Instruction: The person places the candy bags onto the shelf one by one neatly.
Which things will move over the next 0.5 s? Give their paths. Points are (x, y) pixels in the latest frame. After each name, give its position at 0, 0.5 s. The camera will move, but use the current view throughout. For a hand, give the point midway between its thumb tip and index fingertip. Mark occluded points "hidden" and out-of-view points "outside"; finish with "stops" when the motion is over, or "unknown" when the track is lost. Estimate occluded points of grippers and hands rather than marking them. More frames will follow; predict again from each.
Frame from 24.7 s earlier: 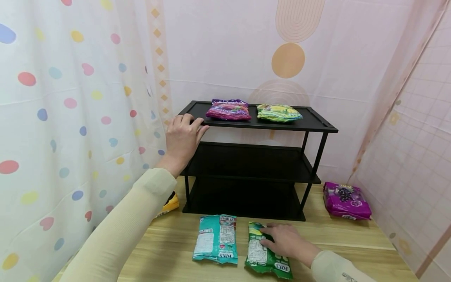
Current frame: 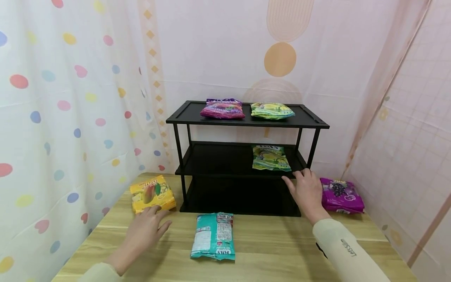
left hand: (160, 216) (149, 211)

